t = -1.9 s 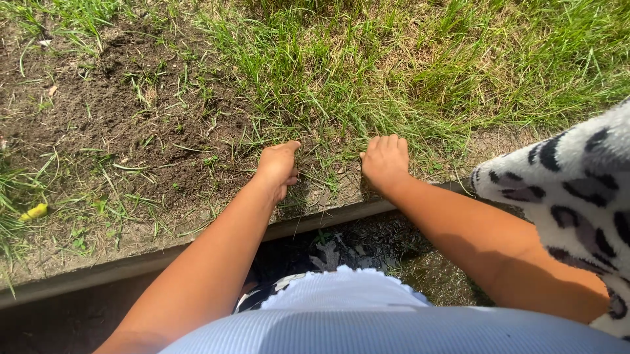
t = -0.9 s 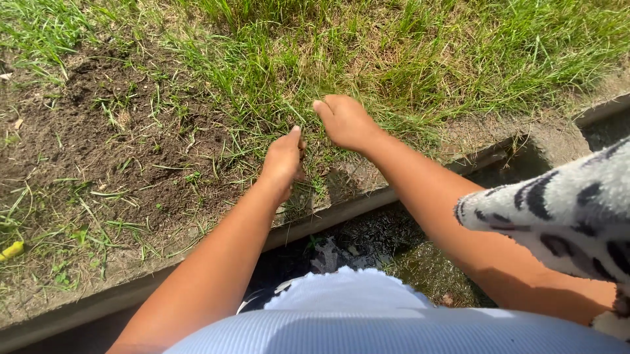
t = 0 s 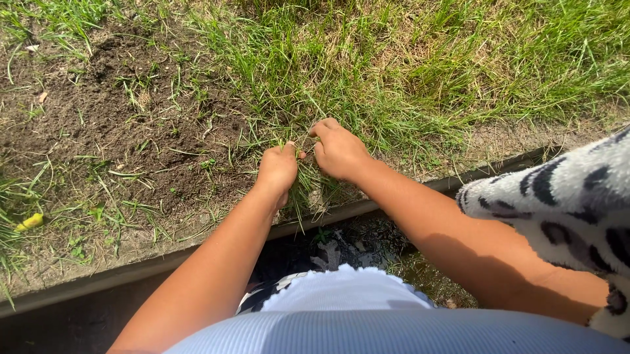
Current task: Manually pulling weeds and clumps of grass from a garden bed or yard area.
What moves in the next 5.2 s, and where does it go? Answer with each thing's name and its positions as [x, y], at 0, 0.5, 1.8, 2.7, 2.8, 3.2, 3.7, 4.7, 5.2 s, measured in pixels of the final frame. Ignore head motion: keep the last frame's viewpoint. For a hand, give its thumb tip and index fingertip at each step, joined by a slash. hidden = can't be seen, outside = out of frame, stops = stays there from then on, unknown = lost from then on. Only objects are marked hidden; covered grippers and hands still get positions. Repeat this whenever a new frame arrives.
small bunch of green grass blades: [301, 169] [292, 167] [272, 180] [279, 180] [280, 178] [290, 174] [283, 173] [304, 199] [313, 193]
left hand: [291, 144]/[304, 155] [292, 139]/[295, 158] [254, 147]/[266, 146] [266, 151]/[278, 149] [267, 150]/[278, 148] [272, 142]/[290, 149] [266, 147]/[273, 154] [297, 157]/[301, 170] [315, 134]/[325, 148]
right hand: [318, 144]/[314, 132] [351, 143]/[349, 147] [292, 136]/[287, 109] [311, 125]/[326, 133] [315, 127]/[324, 137] [288, 134]/[296, 139] [290, 157]/[281, 148] [348, 151]/[359, 159] [318, 150]/[320, 156]

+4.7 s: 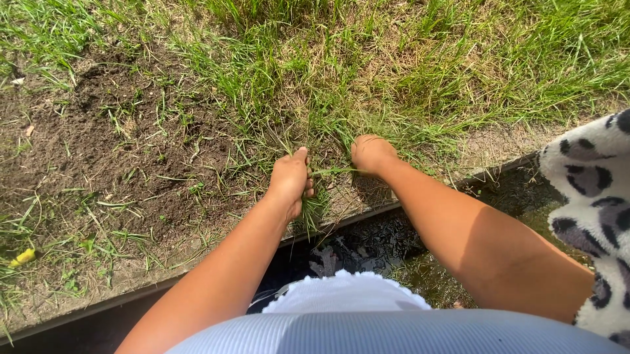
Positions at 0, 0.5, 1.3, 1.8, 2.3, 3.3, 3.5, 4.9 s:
small bunch of green grass blades: [311, 192] [320, 186] [311, 186] [306, 191] [300, 185] [210, 199] [227, 200] hidden
left hand: [303, 151]/[308, 163] [320, 127]/[330, 142] [307, 147]/[309, 153] [307, 148]/[312, 158] [292, 121]/[312, 134] [175, 160]/[194, 169] [197, 164]/[216, 173] outside
right hand: [353, 145]/[363, 152] [323, 143]/[326, 149] [356, 144]/[370, 151] [354, 138]/[363, 153] [296, 150]/[300, 150] [314, 131]/[320, 134] [293, 139]/[312, 143] [193, 207]/[194, 200]

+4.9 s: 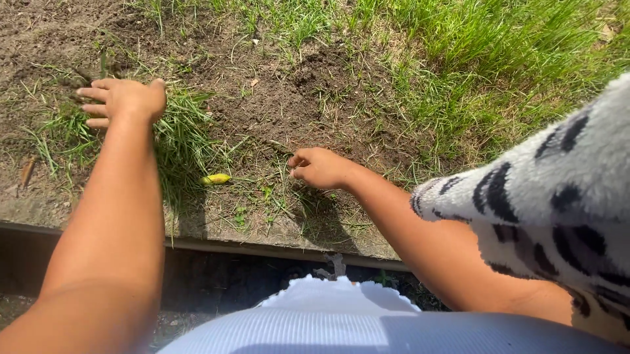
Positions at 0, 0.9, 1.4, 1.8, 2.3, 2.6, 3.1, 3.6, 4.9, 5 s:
dry grass clump with roots and soil: hidden hidden hidden hidden hidden hidden [367, 83] [367, 83] [391, 90] [409, 133]
left hand: [161, 84]/[99, 85] [414, 141]/[409, 163] [408, 120]/[412, 138] [412, 130]/[412, 150] [416, 140]/[416, 154] [391, 143]/[397, 155] [359, 105]/[355, 93] [360, 104]/[356, 104] [379, 92]/[375, 97] [402, 130]/[403, 129]
right hand: [292, 171]/[292, 166] [427, 125]/[416, 127] [407, 132]/[408, 136] [401, 136]/[414, 148] [411, 157]/[417, 161] [400, 154]/[399, 132] [399, 163]/[405, 149] [400, 165]/[403, 156] [404, 159]/[411, 147] [408, 166]/[415, 151]

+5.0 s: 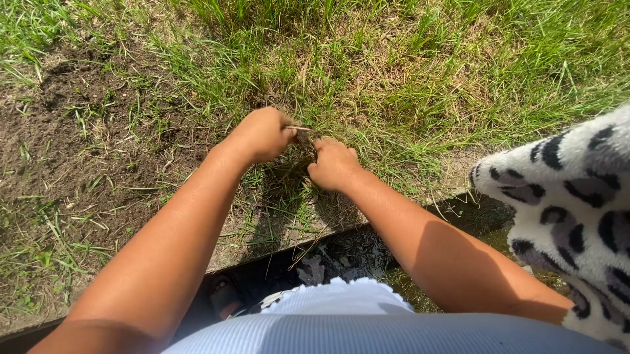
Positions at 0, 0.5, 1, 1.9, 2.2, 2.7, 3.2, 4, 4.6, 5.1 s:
dry grass clump with roots and soil: [300, 136] [286, 70] [283, 72] [292, 99] [275, 57] [269, 64] [305, 101] [318, 108] [265, 77] [268, 90]
left hand: [292, 134]/[293, 132] [293, 99]/[297, 78] [287, 102]/[282, 102] [300, 136]/[294, 130] [277, 88]/[289, 58] [272, 88]/[268, 95] [301, 116]/[299, 115] [300, 117]/[306, 106] [243, 94]/[238, 92] [253, 102]/[250, 104]
right hand: [315, 168]/[320, 146] [318, 176]/[318, 144] [326, 173]/[318, 141] [324, 173]/[320, 144] [326, 170]/[318, 143] [321, 169]/[316, 141] [321, 169]/[320, 144] [325, 175]/[324, 148] [325, 163]/[317, 142] [325, 165]/[319, 142]

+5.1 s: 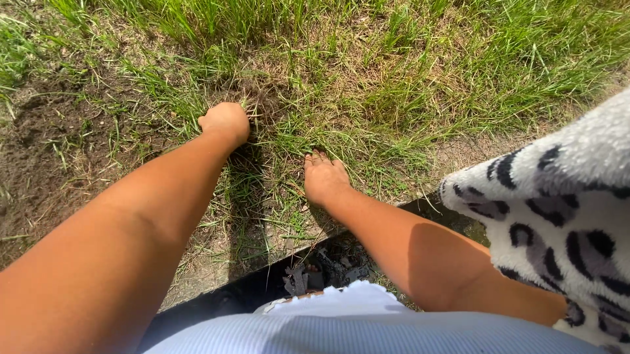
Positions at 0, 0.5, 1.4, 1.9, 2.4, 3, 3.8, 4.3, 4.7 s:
dry grass clump with roots and soil: [251, 106] [151, 136] [222, 170] [232, 177] [217, 180] [145, 198] [33, 173] [54, 267] hidden
pile of loose green grass: hidden outside outside outside outside outside outside outside [120, 227]
left hand: [237, 121]/[234, 122] [108, 136]/[129, 123] [197, 160]/[207, 171] [236, 198]/[240, 193] [148, 217]/[177, 212] [65, 226]/[130, 200] [2, 253]/[28, 250] outside [43, 237]/[36, 235]
right hand: [318, 179]/[310, 155] [283, 179]/[291, 160] [238, 147]/[242, 160] [194, 163]/[194, 193] [200, 183]/[212, 153] [151, 210]/[141, 155] [30, 201]/[4, 146] [9, 250]/[95, 179] [24, 241]/[56, 239]

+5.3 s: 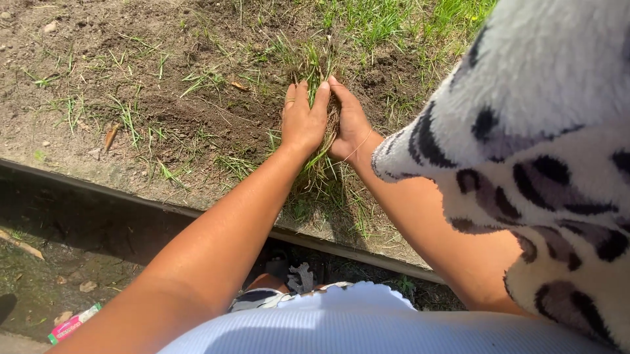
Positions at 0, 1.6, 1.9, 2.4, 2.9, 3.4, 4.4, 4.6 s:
pile of loose green grass: [320, 123] outside outside hidden hidden hidden hidden hidden
right hand: [333, 75]/[309, 86] outside [108, 72]/[116, 100] [296, 99]/[289, 113] [434, 140]/[423, 150] [470, 159]/[457, 164] [436, 149]/[425, 160] [431, 153]/[421, 166]

